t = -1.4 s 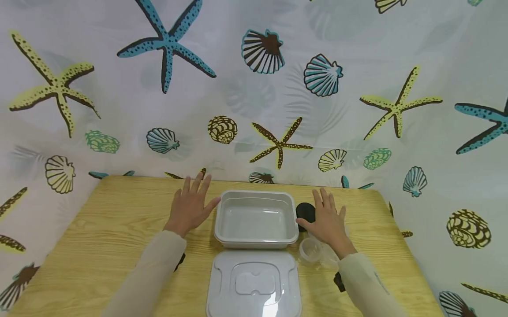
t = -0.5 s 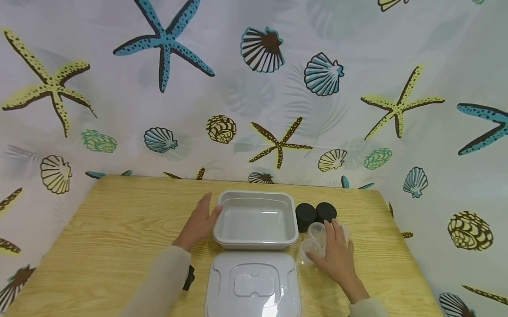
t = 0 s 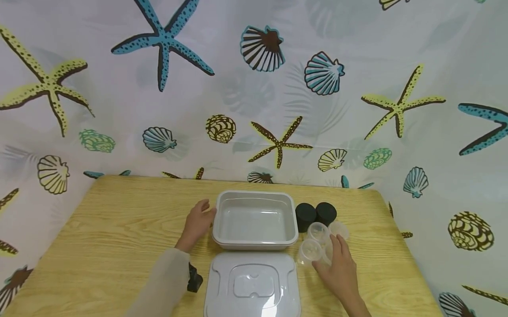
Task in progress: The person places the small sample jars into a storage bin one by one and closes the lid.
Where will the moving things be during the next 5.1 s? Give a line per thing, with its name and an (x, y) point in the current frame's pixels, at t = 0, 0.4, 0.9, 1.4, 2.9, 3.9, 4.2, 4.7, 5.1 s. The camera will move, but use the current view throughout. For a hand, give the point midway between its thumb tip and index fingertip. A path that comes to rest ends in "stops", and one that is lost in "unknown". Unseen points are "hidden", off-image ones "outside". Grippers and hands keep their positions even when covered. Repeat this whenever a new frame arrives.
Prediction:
small clear plastic jar: (328, 253) (328, 253) (330, 253) (330, 254) (334, 255) (339, 255) (341, 254) (339, 246) (329, 238)
left hand: (203, 198) (206, 203) (206, 203) (206, 206) stops
right hand: (303, 238) (308, 242) (308, 242) (308, 242) (309, 244) (314, 244) (316, 242) (313, 234) (305, 226)

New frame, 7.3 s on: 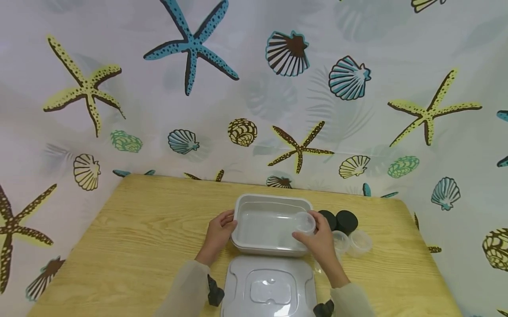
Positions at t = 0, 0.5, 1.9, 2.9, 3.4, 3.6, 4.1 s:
small clear plastic jar: (303, 225) (293, 222) (263, 217) (254, 216) stops
right hand: (283, 216) (273, 214) (247, 210) (240, 209) stops

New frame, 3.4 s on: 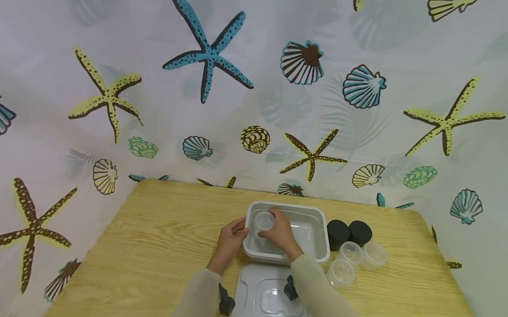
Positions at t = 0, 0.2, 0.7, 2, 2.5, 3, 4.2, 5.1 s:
right hand: (250, 215) (249, 216) (250, 215) (257, 211) (267, 213) (280, 218) (303, 234) (317, 243)

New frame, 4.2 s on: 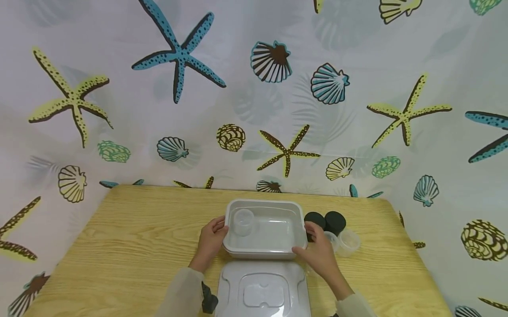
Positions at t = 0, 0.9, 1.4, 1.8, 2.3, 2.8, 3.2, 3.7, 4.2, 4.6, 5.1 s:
right hand: (282, 227) (295, 235) (299, 240) (300, 243) (299, 246) (298, 249) (296, 249) (295, 248) (296, 249) (295, 248) (300, 246)

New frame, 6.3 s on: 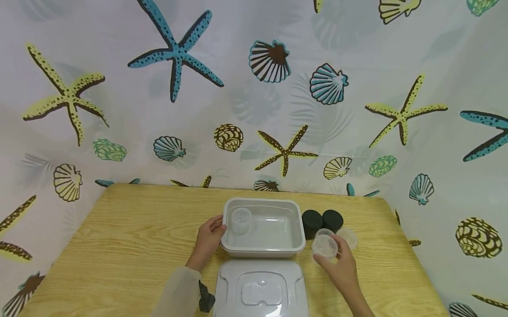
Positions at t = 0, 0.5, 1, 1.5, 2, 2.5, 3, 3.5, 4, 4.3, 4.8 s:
small clear plastic jar: (325, 247) (322, 241) (316, 235) (308, 232) (302, 231) (294, 227) (287, 227) (280, 228) (274, 229) (269, 229) (259, 231)
right hand: (302, 236) (300, 229) (294, 225) (287, 223) (283, 221) (274, 218) (269, 218) (261, 219) (255, 219) (251, 220) (243, 223)

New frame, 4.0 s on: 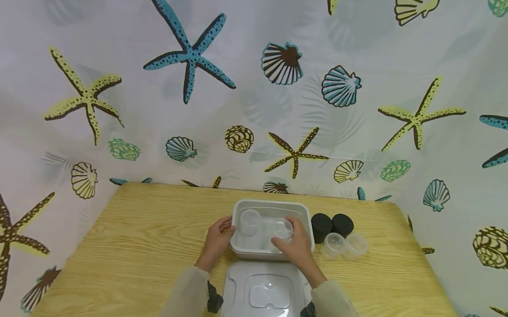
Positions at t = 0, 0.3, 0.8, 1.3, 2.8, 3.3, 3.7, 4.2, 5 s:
small clear plastic jar: (283, 231) (277, 231) (268, 233) (261, 234) (249, 236) stops
right hand: (264, 221) (260, 222) (252, 225) (247, 226) (239, 230) (238, 228) (243, 223) (252, 220) (268, 216)

